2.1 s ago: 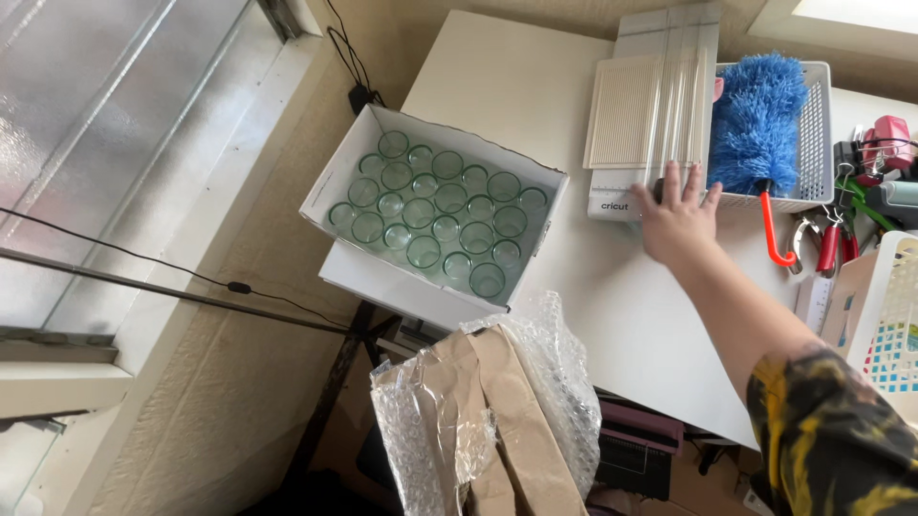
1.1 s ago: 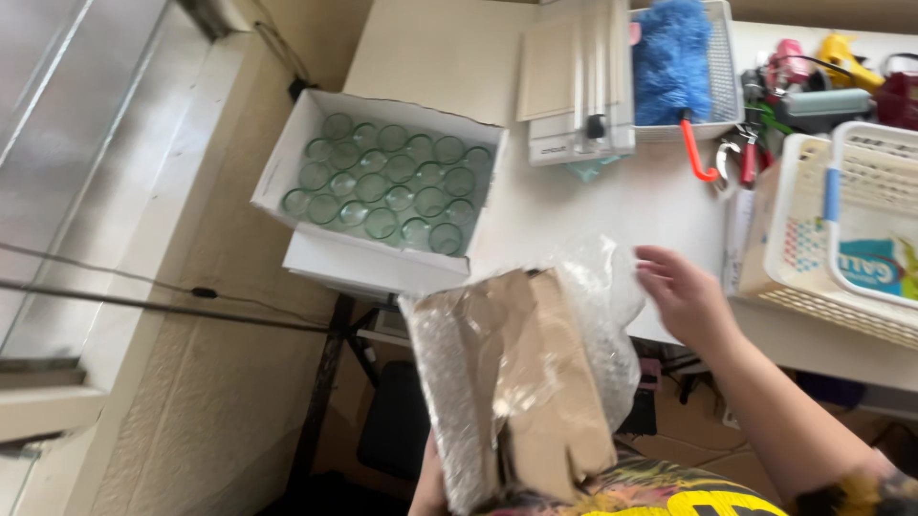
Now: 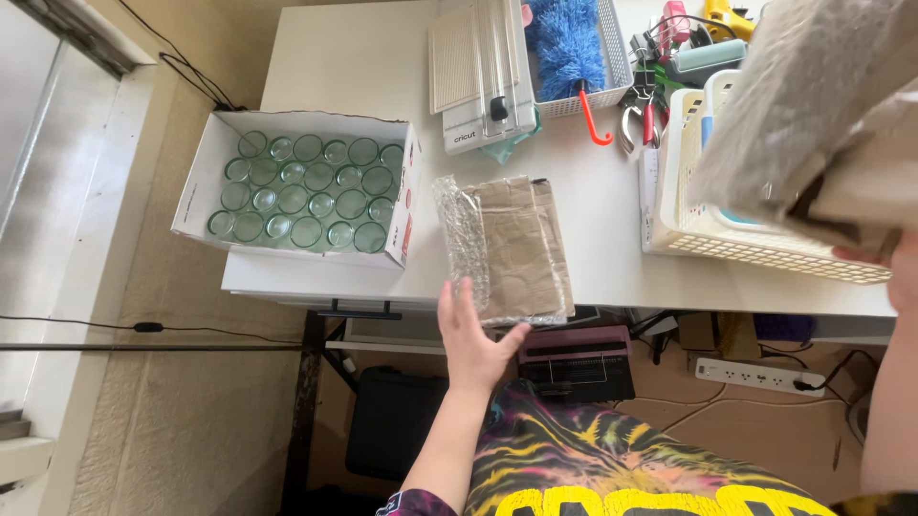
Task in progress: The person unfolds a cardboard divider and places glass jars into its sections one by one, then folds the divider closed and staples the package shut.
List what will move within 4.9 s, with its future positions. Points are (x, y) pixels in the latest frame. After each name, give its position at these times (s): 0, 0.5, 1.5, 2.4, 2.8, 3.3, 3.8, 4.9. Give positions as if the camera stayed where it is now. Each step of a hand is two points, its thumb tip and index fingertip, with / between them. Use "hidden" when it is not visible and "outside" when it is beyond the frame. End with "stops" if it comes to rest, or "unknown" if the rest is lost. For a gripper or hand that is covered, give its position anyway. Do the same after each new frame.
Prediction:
cardboard divider with bubble-wrap flap: (508, 249) (512, 238) (516, 254) (532, 277) (526, 280) (532, 281) (527, 267) (544, 245)
bundle of cardboard and bubble wrap: (701, 208) (806, 136) stops
left hand: (522, 325)/(465, 281) (496, 306)/(481, 284) (484, 338)/(463, 323) (462, 334)/(474, 328) (448, 335)/(462, 324) (535, 341)/(491, 322) (440, 303)/(450, 317) (456, 186)/(450, 181)

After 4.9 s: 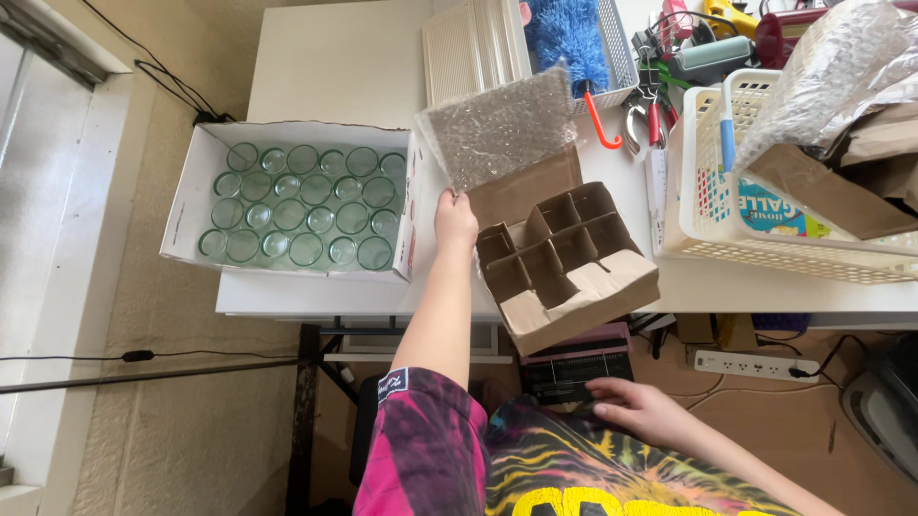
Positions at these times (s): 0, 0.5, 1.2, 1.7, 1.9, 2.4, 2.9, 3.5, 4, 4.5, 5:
cardboard divider with bubble-wrap flap: (552, 251) (547, 245) (545, 246) (539, 242) (542, 245) (564, 266) (551, 273) (538, 267) (511, 239) (521, 244) (529, 250)
left hand: (459, 194)/(451, 188) (521, 304)/(491, 310) (522, 353)/(521, 363) (554, 410)/(530, 347) (551, 388)/(530, 320) (562, 344)/(554, 359) (549, 385)/(551, 398) (506, 377)/(477, 323) (466, 356)/(461, 315) (467, 367)/(484, 332) (477, 372)/(477, 353)
right hand: (599, 406)/(588, 384) (661, 299)/(659, 278) (633, 326)/(638, 291) (642, 340)/(646, 350) (641, 343)/(647, 353) (642, 348)/(648, 349) (626, 367)/(637, 366) (651, 317)/(637, 317) (595, 366)/(567, 365) (575, 345)/(563, 310) (523, 215)/(522, 162)

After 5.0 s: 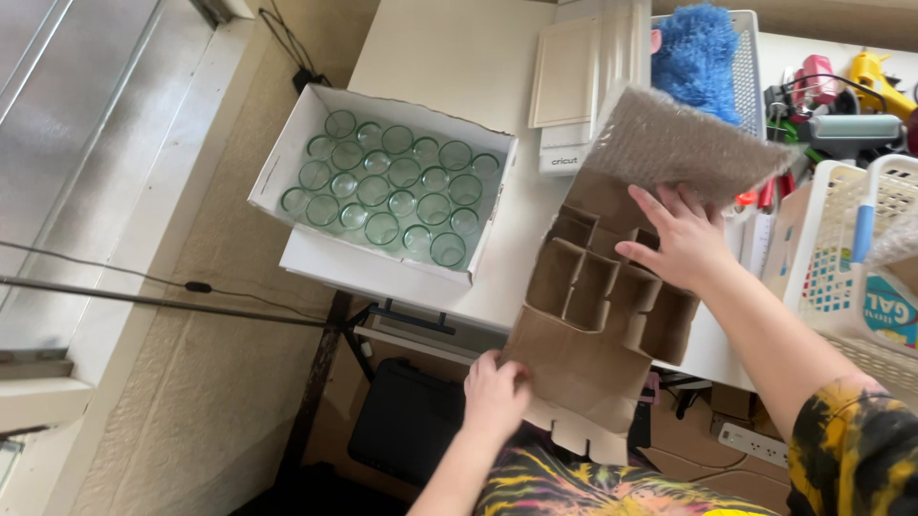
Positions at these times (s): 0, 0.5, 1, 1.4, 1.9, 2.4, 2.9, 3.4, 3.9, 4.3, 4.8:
cardboard divider with bubble-wrap flap: (617, 284) (619, 286) (617, 276) (612, 271) (614, 266) (614, 266) (614, 266) (618, 268) (622, 266) stops
small glass jar: (448, 249) (448, 249) (448, 249) (448, 249) (472, 251) (503, 252) (543, 254) (562, 290) (547, 294) stops
left hand: (524, 391)/(527, 370) (549, 383)/(543, 339) (525, 344)/(524, 317) (498, 308)/(493, 291) (444, 256)/(453, 259) (451, 250)/(456, 255) (507, 257)/(517, 267) (560, 334)/(531, 272) (562, 321)/(532, 274) (562, 320)/(533, 272) (470, 231)/(464, 201)
right hand: (618, 246)/(628, 191) (607, 255)/(612, 222) (620, 225)/(622, 207) (641, 268)/(638, 247) (693, 300)/(692, 286) (657, 297)/(651, 286) (601, 314)/(604, 258) (569, 301)/(569, 262) (552, 305)/(543, 280) (556, 290)/(558, 276) (634, 286)/(629, 274)

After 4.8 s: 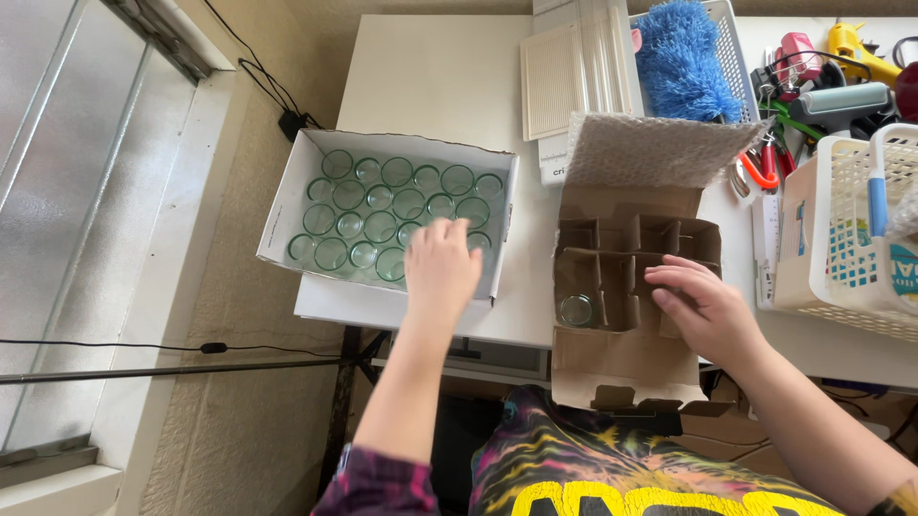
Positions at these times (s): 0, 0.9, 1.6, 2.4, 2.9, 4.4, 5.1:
small glass jar: (479, 242) (481, 248) (631, 292) (613, 315) (622, 324) stops
small glass jar: (443, 238) (443, 238) (443, 238) (443, 238) (443, 238) (671, 322) (667, 326)
left hand: (482, 259)/(471, 230) (475, 267)/(479, 236) (622, 320)/(595, 279) (596, 340)/(582, 292) (501, 262)/(483, 230) (609, 358)/(608, 295) (607, 344)/(612, 292)
right hand: (656, 293)/(649, 282) (680, 308)/(668, 297) (668, 326)/(679, 256) (602, 338)/(614, 301) (670, 316)/(697, 257) (667, 339)/(681, 299) (666, 342)/(662, 303)

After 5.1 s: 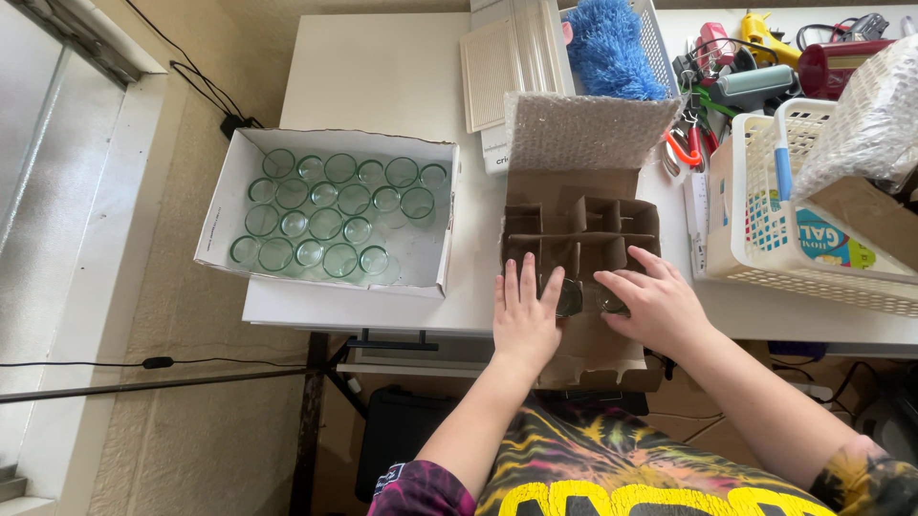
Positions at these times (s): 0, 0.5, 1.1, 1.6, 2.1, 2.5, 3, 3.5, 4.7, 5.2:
small glass jar: (373, 259) (373, 259) (373, 259) (359, 229) (569, 268) (657, 304) (640, 290) (633, 296) hidden hidden
left hand: (557, 320)/(557, 268) (560, 320)/(556, 269) (437, 263)/(415, 231) (382, 264)/(372, 248) (568, 305)/(534, 264) (646, 333)/(622, 290) (546, 369)/(522, 313) (502, 365)/(522, 328) (540, 320)/(538, 277) (540, 286)/(530, 248)
right hand: (611, 313)/(604, 276) (600, 316)/(595, 273) (646, 306)/(650, 266) (660, 302)/(661, 268) (673, 306)/(659, 268) (683, 320)/(670, 269) (644, 313)/(652, 271) (629, 313)/(628, 276) (604, 321)/(609, 285) (584, 296)/(588, 273)

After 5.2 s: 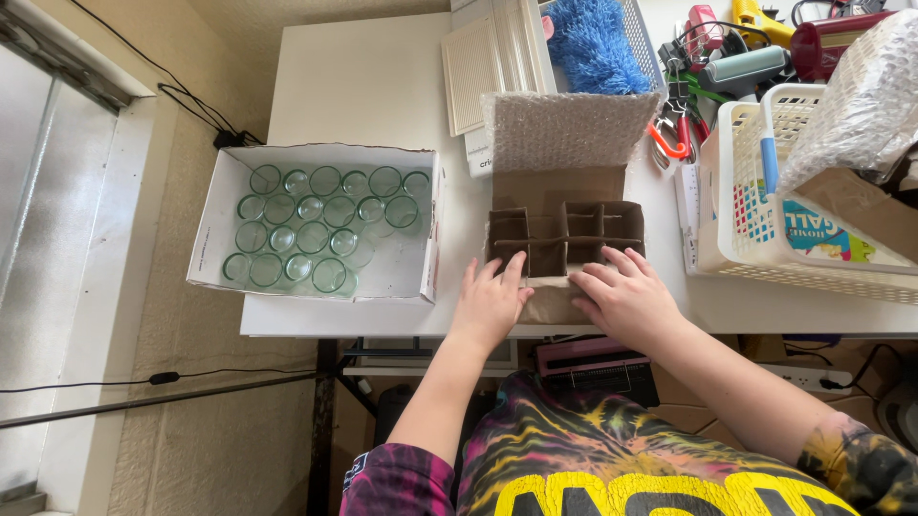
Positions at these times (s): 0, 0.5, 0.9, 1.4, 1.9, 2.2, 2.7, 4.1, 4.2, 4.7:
cardboard divider with bubble-wrap flap: (565, 249) (568, 251) (568, 252) (568, 247) (565, 244) (574, 244) (586, 233) (564, 249) stops
left hand: (532, 291)/(520, 253) (573, 320)/(563, 271) (570, 335)/(577, 270) (575, 302)/(586, 273) (578, 297)/(581, 275) (586, 314)/(591, 266) (567, 322)/(557, 295) (570, 340)/(540, 272) (569, 341)/(540, 276) (507, 270)/(491, 248)
right hand: (576, 299)/(579, 276) (585, 314)/(592, 278) (597, 334)/(595, 281) (613, 332)/(617, 275) (614, 323)/(618, 268) (627, 320)/(628, 266) (626, 316)/(634, 267) (613, 322)/(613, 276) (615, 323)/(612, 275) (614, 275)/(646, 231)

